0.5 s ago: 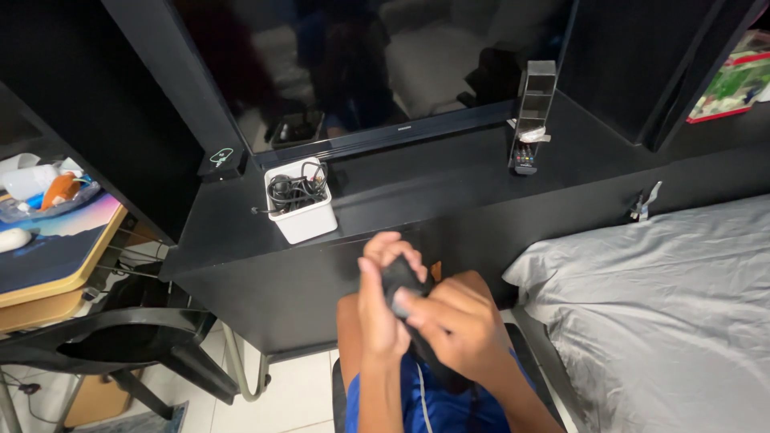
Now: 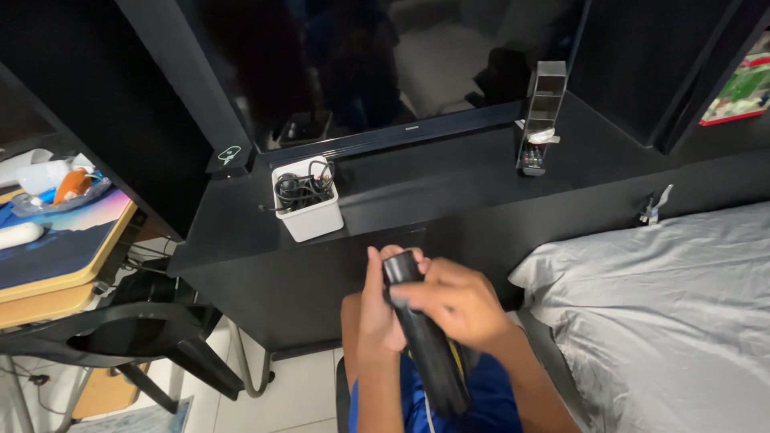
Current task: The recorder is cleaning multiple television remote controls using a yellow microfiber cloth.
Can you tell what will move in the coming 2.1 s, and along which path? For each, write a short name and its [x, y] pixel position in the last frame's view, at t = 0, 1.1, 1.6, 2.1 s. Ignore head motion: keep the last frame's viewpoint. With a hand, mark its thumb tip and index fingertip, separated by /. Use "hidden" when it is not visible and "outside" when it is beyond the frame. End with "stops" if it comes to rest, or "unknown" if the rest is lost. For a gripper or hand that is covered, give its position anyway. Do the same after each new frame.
yellow and gray microfiber cloth: [450, 346] [460, 347] [462, 353] [461, 379]
left hand: [367, 250]/[397, 255] [394, 247]/[419, 252] [397, 246]/[414, 255] [382, 242]/[405, 252]
right hand: [414, 306]/[399, 296] [425, 281]/[407, 261] [421, 290]/[409, 261] [422, 320]/[432, 323]

